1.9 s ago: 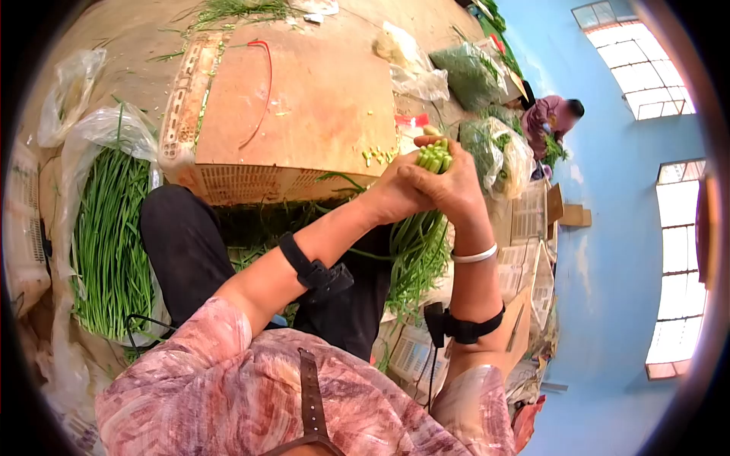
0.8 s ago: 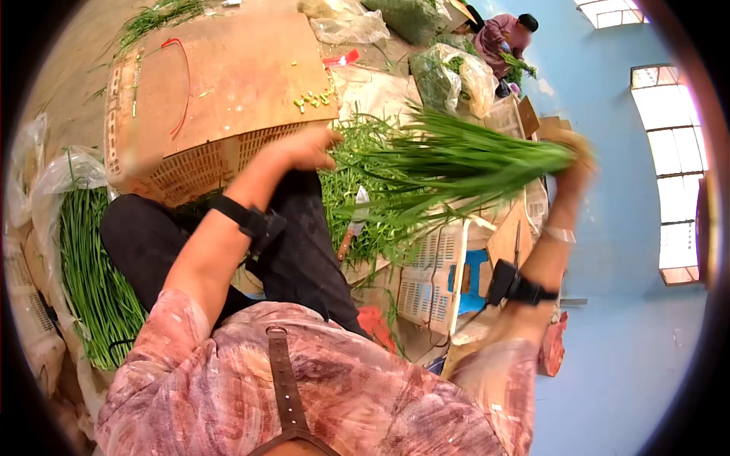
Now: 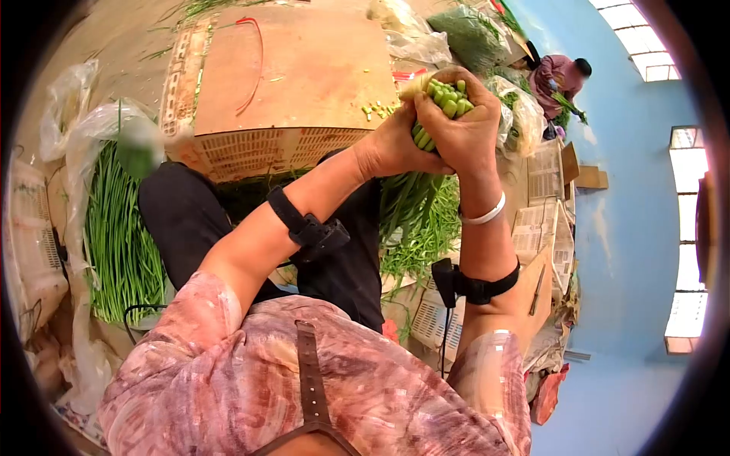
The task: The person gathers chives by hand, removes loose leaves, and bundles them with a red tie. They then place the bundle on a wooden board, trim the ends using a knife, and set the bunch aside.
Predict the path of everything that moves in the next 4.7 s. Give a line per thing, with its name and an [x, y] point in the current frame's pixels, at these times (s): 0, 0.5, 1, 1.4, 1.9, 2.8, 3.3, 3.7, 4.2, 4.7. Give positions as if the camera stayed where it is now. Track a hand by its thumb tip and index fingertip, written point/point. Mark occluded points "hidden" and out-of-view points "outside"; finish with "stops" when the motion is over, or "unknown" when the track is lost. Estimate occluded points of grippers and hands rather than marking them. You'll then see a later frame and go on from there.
bunch of green chives: [422, 171] [388, 151] [357, 130] [427, 86] [326, 43] [295, 50] [295, 50] [289, 52] [309, 50] [309, 50]
red tie strip: [261, 63] [261, 63] [261, 63] [261, 63] [269, 13] [254, 23] [241, 29] stops
left hand: [447, 171]/[452, 106] [392, 106]/[389, 90] [352, 103]/[341, 90] [294, 50]/[261, 29] [294, 89]/[273, 60] [285, 79]/[272, 61] [268, 43]/[252, 27] [219, 41]/[215, 33] [92, 301]/[81, 305] [79, 282]/[79, 282]
right hand: [423, 93]/[431, 84] [385, 128]/[428, 39] [328, 152]/[350, 96] [395, 78]/[401, 50] [296, 33]/[286, 21] [285, 50]/[272, 31] [274, 63]/[268, 21] [281, 74]/[269, 25] [104, 239]/[95, 237] [102, 271]/[98, 270]

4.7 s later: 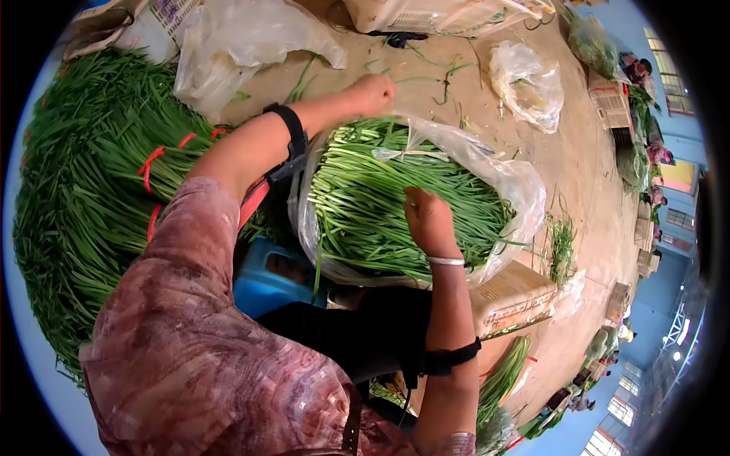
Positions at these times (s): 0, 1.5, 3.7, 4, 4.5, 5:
bunch of green chives: hidden [402, 221] outside outside outside [437, 449]
left hand: [387, 102]/[384, 100] [317, 144]/[312, 128] [398, 215]/[400, 189] outside/[541, 447] outside outside
right hand: [407, 204]/[408, 191] [333, 198]/[333, 194] outside outside outside [493, 444]/[500, 438]

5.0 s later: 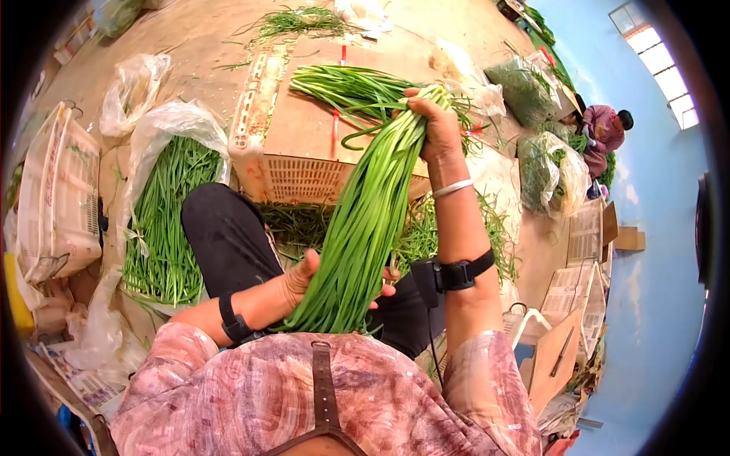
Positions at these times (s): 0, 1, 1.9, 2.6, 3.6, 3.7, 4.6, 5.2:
bunch of green chives: [367, 211] [420, 204] [392, 205] [379, 216] [386, 219] [384, 219] [379, 216] [378, 211]
left hand: [312, 250]/[387, 259] [382, 255]/[392, 237] [331, 252]/[336, 262] [326, 272]/[346, 264] [319, 291]/[341, 270] [318, 290]/[339, 270] [308, 288]/[333, 264] [316, 284]/[337, 260]
right hand: [411, 98]/[407, 87] [515, 171]/[497, 154] [480, 199]/[470, 196] [489, 190]/[489, 178] [528, 236]/[538, 240] [497, 211]/[502, 207] [491, 218]/[482, 214] [484, 220]/[479, 220]

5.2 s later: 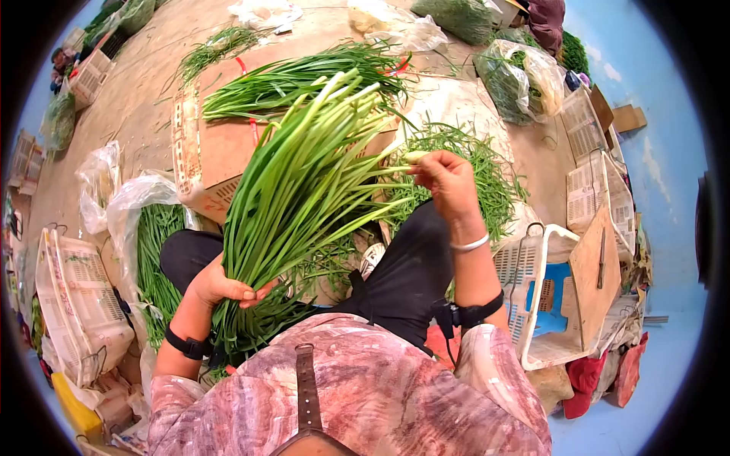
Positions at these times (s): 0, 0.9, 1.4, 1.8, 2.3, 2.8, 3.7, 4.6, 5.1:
bunch of green chives: [291, 199] [240, 150] [195, 215] [199, 234] [204, 235] [203, 236] [198, 233] [207, 233] [206, 238]
left hand: [251, 294]/[275, 261] [193, 208]/[172, 161] [172, 274]/[158, 232] [182, 291]/[162, 256] [184, 290]/[165, 254] [186, 289]/[162, 256] [186, 287]/[158, 254] [189, 281]/[159, 253] [194, 283]/[158, 255]
right hand: [423, 154]/[419, 157] [350, 162]/[351, 139] [288, 199]/[283, 189] [291, 203]/[290, 204] [270, 219]/[280, 199] [287, 203]/[283, 199] [238, 193]/[242, 191] [248, 192]/[245, 179] [250, 200]/[253, 200]

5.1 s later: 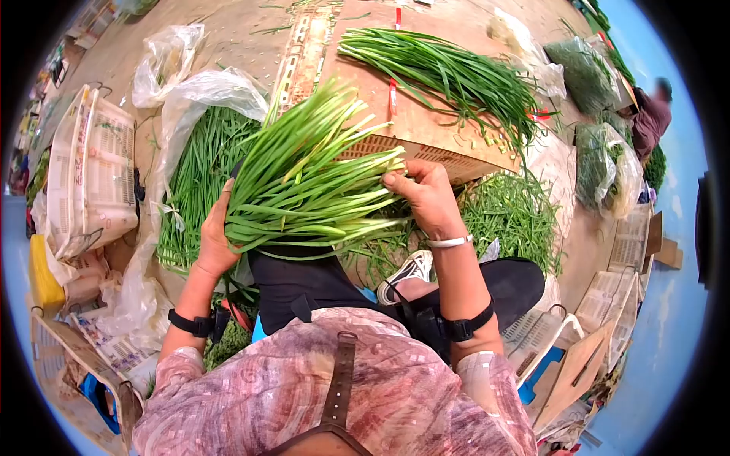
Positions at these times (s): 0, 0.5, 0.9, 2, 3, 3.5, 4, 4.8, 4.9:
bunch of green chives: [294, 182] [320, 187] [314, 189] [303, 194] [297, 197] [291, 198] [301, 192] [307, 186] [303, 186]
left hand: [256, 224]/[227, 177] [266, 223]/[245, 174] [263, 220]/[236, 175] stops
right hand: [382, 177]/[382, 177] [433, 194]/[432, 192] [519, 199]/[517, 198] [385, 192]/[381, 179] [359, 161]/[341, 151] [337, 181]/[320, 178] [365, 138]/[370, 128] [414, 247]/[418, 242] [439, 210]/[445, 205]

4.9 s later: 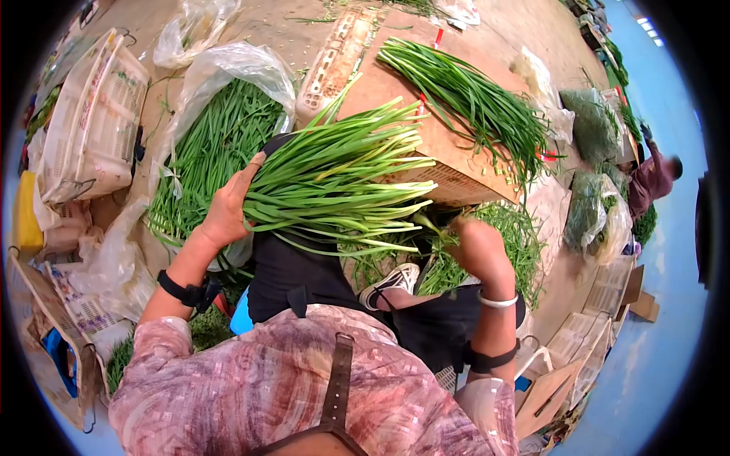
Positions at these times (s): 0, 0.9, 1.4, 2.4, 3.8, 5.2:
bunch of green chives: [325, 177] [322, 186] [319, 182] [313, 178] [291, 158] [305, 155]
left hand: [270, 204]/[261, 149] [272, 202]/[261, 150] [268, 202]/[257, 150] [258, 192]/[249, 148] [249, 195]/[234, 152] [261, 190]/[245, 154]
right hand: [448, 225]/[454, 221] [395, 188]/[392, 182] [468, 234]/[471, 229] [428, 123]/[429, 117] [345, 190]/[355, 188] [394, 166]/[391, 167]

